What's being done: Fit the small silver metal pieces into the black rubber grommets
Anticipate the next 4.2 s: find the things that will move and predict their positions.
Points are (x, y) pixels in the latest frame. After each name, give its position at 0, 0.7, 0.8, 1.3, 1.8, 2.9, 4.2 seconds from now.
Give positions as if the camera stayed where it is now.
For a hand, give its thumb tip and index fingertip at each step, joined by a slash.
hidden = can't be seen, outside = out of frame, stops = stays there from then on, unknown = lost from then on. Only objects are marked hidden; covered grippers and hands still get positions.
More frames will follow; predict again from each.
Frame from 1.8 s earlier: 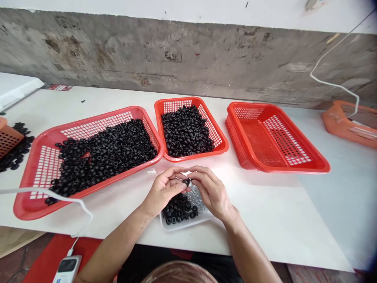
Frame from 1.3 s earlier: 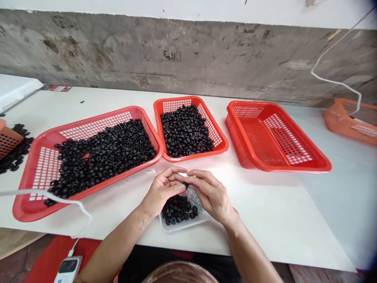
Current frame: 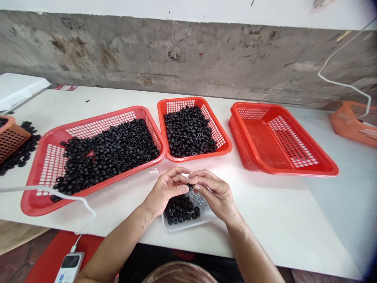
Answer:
left hand: (190, 188)/(190, 173) (191, 188)/(188, 173) (191, 188)/(189, 173) (190, 187)/(189, 174) (188, 189)/(189, 174) (194, 191)/(199, 193) (194, 191)/(197, 195)
right hand: (195, 186)/(187, 182) (195, 185)/(187, 181) (195, 184)/(186, 181) (196, 186)/(185, 180) (187, 190)/(182, 177) stops

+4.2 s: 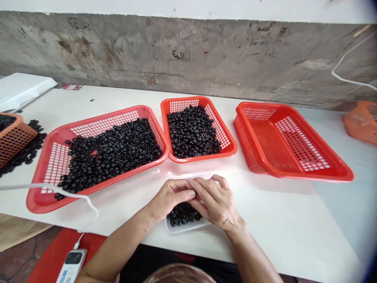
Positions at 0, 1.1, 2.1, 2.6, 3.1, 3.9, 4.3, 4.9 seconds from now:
left hand: (197, 193)/(201, 198) (198, 195)/(202, 196) (198, 195)/(206, 192) (196, 193)/(200, 192) (198, 194)/(198, 195) (196, 188)/(199, 187) (196, 190)/(198, 183) (197, 188)/(195, 186)
right hand: (190, 195)/(189, 181) (191, 195)/(188, 181) (193, 195)/(188, 182) (192, 199)/(189, 182) (200, 192)/(191, 189) (199, 189)/(190, 182) (202, 185)/(193, 181) (200, 188)/(190, 182)

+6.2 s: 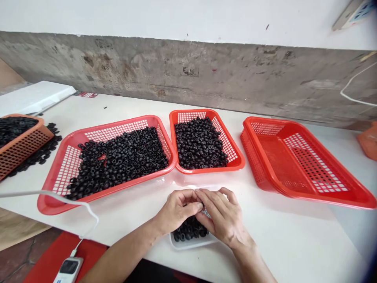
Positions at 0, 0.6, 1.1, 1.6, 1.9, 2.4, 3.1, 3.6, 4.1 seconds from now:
left hand: (204, 206)/(206, 207) (207, 208)/(206, 214) (210, 212)/(207, 217) (205, 210)/(208, 213) (205, 209)/(207, 210) (207, 208)/(207, 208) (206, 205)/(207, 207) (207, 210)/(208, 214) (207, 209)/(208, 216)
right hand: (200, 205)/(196, 193) (202, 207)/(198, 196) (202, 215)/(198, 199) (198, 216)/(197, 196) (207, 209)/(198, 200) (208, 204)/(198, 201) (200, 211)/(196, 195) stops

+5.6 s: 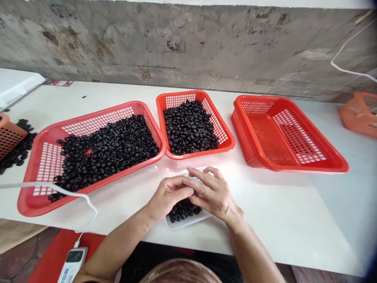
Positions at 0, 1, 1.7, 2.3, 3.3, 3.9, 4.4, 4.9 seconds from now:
black rubber grommet: hidden (195, 186) (195, 186) (193, 187) (196, 188) (196, 186) (197, 192) (198, 193)
left hand: (196, 189)/(200, 192) (196, 189)/(200, 191) (197, 187)/(200, 187) (195, 189)/(200, 190) (196, 187)/(200, 185) (196, 187)/(202, 191) (197, 187)/(197, 202) (197, 190)/(193, 207)
right hand: (189, 193)/(184, 179) (192, 190)/(189, 174) (190, 189)/(187, 176) (198, 187)/(188, 182) (190, 188)/(188, 176) (191, 190)/(188, 176) (193, 194)/(189, 182) (193, 197)/(190, 181)

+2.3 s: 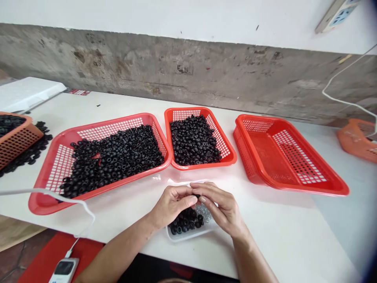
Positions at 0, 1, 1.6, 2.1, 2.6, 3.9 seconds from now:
black rubber grommet: (197, 197) (200, 198) (200, 197) (201, 202) (202, 204) (202, 205)
left hand: (199, 199)/(203, 201) (200, 198)/(204, 197) (200, 198)/(205, 202) (201, 197)/(201, 213) (201, 200)/(197, 217) (204, 207)/(208, 207)
right hand: (202, 198)/(193, 191) (194, 198)/(193, 186) (194, 201)/(193, 186) (197, 204)/(194, 192) (197, 207)/(195, 191) (198, 209)/(194, 192)

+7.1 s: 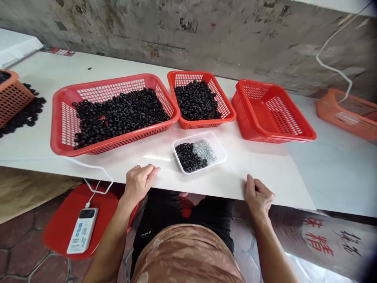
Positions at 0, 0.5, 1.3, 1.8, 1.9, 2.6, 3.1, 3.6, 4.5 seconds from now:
clear plastic tray of grommets and silver pieces: (199, 153) (199, 153) (199, 153) (199, 153) (199, 153) (199, 152) (192, 157) (194, 153) (194, 153)
left hand: (158, 169)/(151, 179) (154, 169)/(154, 177) (144, 164)/(149, 168) (151, 162)/(150, 168) (153, 163)/(151, 169) (195, 180)/(174, 142) (180, 180)/(166, 142) (178, 173)/(170, 147) (190, 167)/(194, 158)
right hand: (248, 176)/(250, 191) (252, 177)/(252, 193) (249, 177)/(247, 188) (250, 178)/(251, 192) (250, 178)/(251, 192) (250, 177)/(250, 190) (226, 152)/(223, 154) (177, 159)/(178, 158) (199, 149)/(197, 151)

